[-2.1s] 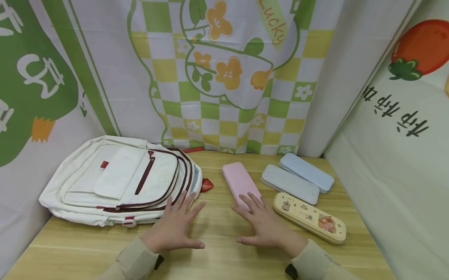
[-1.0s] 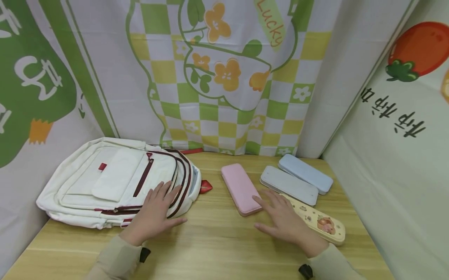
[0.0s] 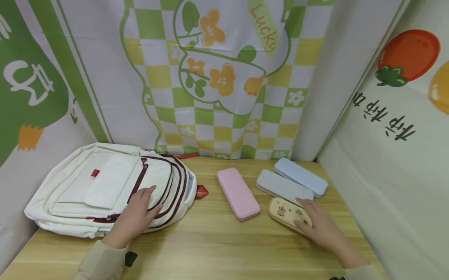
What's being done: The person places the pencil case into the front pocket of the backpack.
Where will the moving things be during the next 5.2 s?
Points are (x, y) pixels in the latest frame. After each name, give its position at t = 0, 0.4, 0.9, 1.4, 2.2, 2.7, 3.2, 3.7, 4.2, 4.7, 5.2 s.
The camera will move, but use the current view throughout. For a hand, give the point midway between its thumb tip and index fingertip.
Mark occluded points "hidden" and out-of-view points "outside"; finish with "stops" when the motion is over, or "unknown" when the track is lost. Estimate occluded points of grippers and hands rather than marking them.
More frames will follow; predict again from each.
yellow cartoon pencil case: (303, 222) (303, 222) (303, 222) (303, 222) (305, 221) (305, 221) (306, 220) (304, 216) (291, 213) (274, 203) (252, 193)
left hand: (162, 195) (163, 196) (166, 197) (166, 199) (163, 202) (161, 200) (159, 197) (155, 192) (150, 188) (145, 185) (140, 182)
right hand: (297, 209) (313, 213) (322, 216) (324, 220) unknown

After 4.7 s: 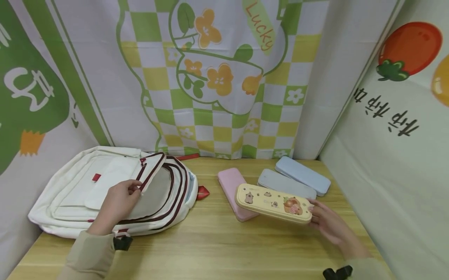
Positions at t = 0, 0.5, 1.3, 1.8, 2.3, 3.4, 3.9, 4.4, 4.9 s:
yellow cartoon pencil case: (274, 203) (252, 194) (232, 187) (223, 185) (210, 186) (190, 187) (179, 191) (167, 195) (155, 198)
left hand: (145, 187) (140, 185) (136, 183) (135, 182) (133, 181) (130, 179) stops
right hand: (308, 202) (284, 191) (265, 182) (256, 180) (244, 180) (224, 180) (213, 184) (200, 184) (189, 187)

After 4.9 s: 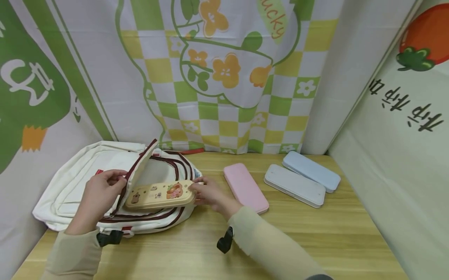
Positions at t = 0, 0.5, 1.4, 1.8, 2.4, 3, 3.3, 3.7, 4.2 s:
yellow cartoon pencil case: (159, 195) (153, 195) (146, 194) (142, 195) stops
right hand: (194, 184) (185, 185) (174, 187) (169, 187) (166, 188) (167, 188) (170, 186) (180, 184) (197, 181)

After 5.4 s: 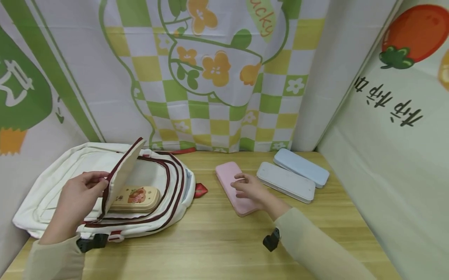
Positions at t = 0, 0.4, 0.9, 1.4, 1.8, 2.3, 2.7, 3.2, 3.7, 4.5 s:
pink pencil case: (236, 188) (236, 188) (236, 188) (236, 188) (238, 188) (237, 188) (237, 187) (238, 187) (239, 185) (243, 180)
right hand: (236, 180) (246, 181) (257, 187) (253, 192) (252, 196) (250, 199) (251, 197) (254, 195) (260, 193) (267, 185)

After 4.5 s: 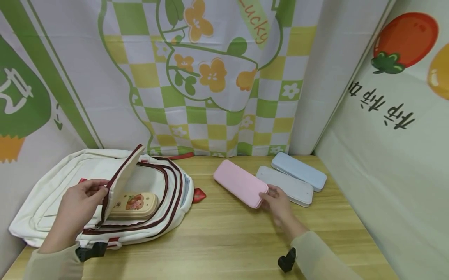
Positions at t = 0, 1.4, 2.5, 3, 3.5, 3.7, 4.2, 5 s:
pink pencil case: (241, 184) (224, 184) (195, 177) (188, 176) (181, 174) (177, 175) (173, 175) (165, 178)
right hand: (265, 189) (253, 185) (225, 174) (218, 172) (211, 169) (207, 169) (202, 169) (194, 169)

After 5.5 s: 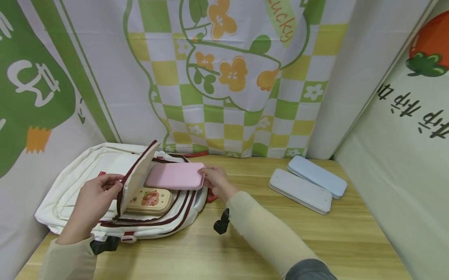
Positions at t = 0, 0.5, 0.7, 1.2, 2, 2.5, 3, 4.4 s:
pink pencil case: (174, 176) (171, 176) (169, 176) (164, 175) (160, 175) (158, 176) stops
left hand: (129, 180) (129, 181) (129, 181) (128, 181) (130, 181) (128, 180) (126, 178) (114, 178)
right hand: (203, 169) (201, 172) (198, 171) (191, 171) (186, 171) (182, 171) (180, 174) (192, 176)

